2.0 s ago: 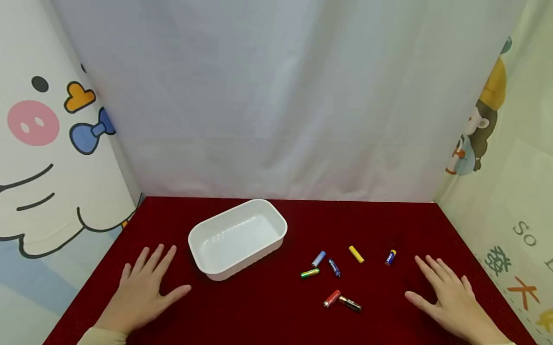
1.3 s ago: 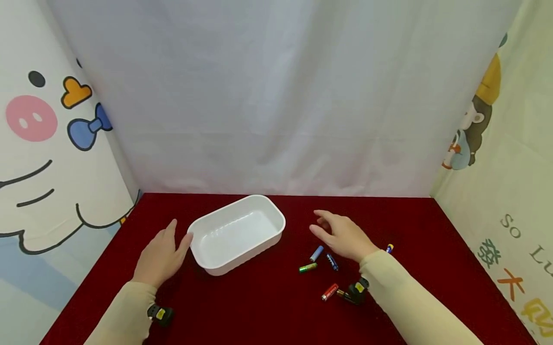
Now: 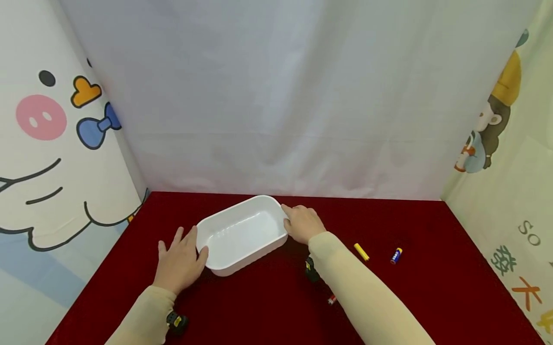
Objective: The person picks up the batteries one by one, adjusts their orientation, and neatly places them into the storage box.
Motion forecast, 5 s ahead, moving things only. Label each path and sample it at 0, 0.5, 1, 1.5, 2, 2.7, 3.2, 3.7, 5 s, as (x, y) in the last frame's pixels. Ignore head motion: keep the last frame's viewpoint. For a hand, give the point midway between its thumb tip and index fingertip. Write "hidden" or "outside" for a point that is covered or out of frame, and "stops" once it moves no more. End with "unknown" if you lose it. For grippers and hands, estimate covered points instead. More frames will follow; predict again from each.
white plastic storage box: (243, 236) (243, 239) (247, 263) (251, 277) stops
left hand: (202, 233) (200, 235) (202, 246) (206, 255) (209, 256) (214, 271) stops
right hand: (280, 209) (285, 216) (294, 248) (298, 262) (300, 265) (376, 243) (399, 242) (389, 250) (388, 251)

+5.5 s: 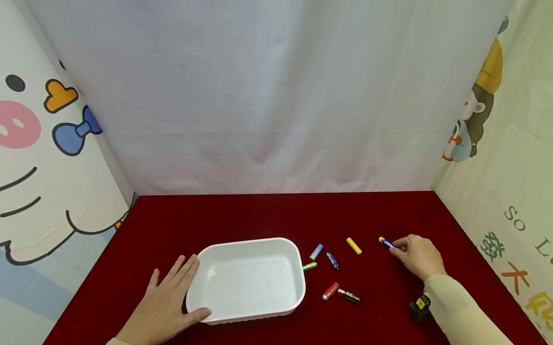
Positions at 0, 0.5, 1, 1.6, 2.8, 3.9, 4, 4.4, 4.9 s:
blue battery with yellow end: (388, 243) (388, 230) (355, 220) (291, 226) (220, 266) (222, 278) stops
right hand: (382, 244) (382, 232) (352, 223) (292, 226) (225, 258) (231, 270) (230, 269) (227, 261) (252, 235)

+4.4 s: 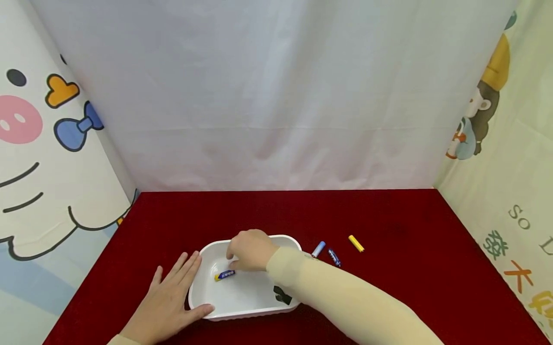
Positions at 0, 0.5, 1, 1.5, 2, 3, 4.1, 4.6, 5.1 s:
yellow battery: (356, 243) (356, 243) (356, 243) (356, 243) (356, 243) (357, 244) (359, 242) (353, 229) (321, 227)
right hand: (229, 258) (254, 232) (313, 217) (352, 228) (355, 239) (353, 246) (356, 241) (351, 229) (321, 226)

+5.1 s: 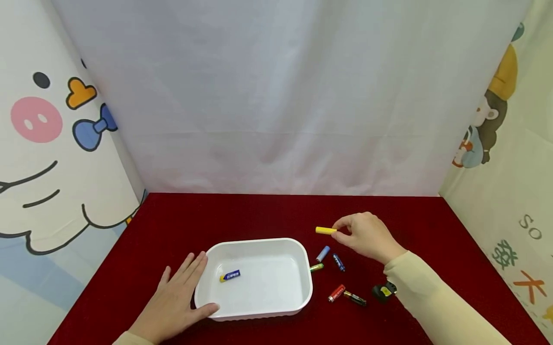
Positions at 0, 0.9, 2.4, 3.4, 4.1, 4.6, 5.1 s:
yellow battery: (326, 231) (249, 258) (237, 288) (235, 269) stops
right hand: (326, 230) (254, 252) (245, 280) (277, 240) (354, 265) (354, 279) (348, 289)

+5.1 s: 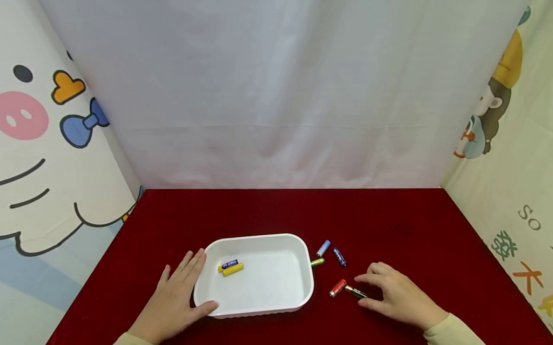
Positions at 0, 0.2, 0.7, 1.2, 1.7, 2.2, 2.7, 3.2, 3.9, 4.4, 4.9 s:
black and gold battery: (356, 292) (356, 292) (356, 292) (358, 294) (359, 293) (352, 277) (334, 269) (302, 260) (255, 257) (244, 257) (245, 260)
right hand: (348, 285) (348, 287) (350, 289) (350, 290) (351, 287) (346, 273) (329, 265) (300, 258) (258, 254) (247, 252) (244, 257)

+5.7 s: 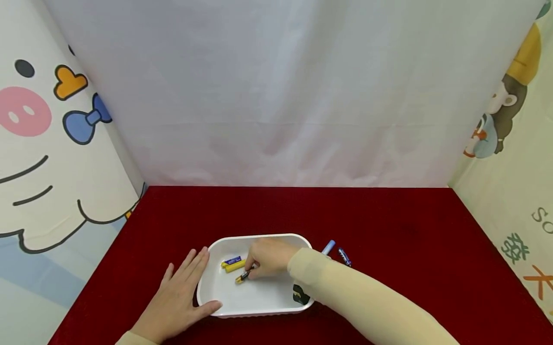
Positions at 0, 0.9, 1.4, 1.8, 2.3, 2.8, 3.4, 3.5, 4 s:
right hand: (247, 269) (248, 264) (268, 242) (325, 231) (360, 243) (353, 248) (340, 249) (339, 250) (337, 255)

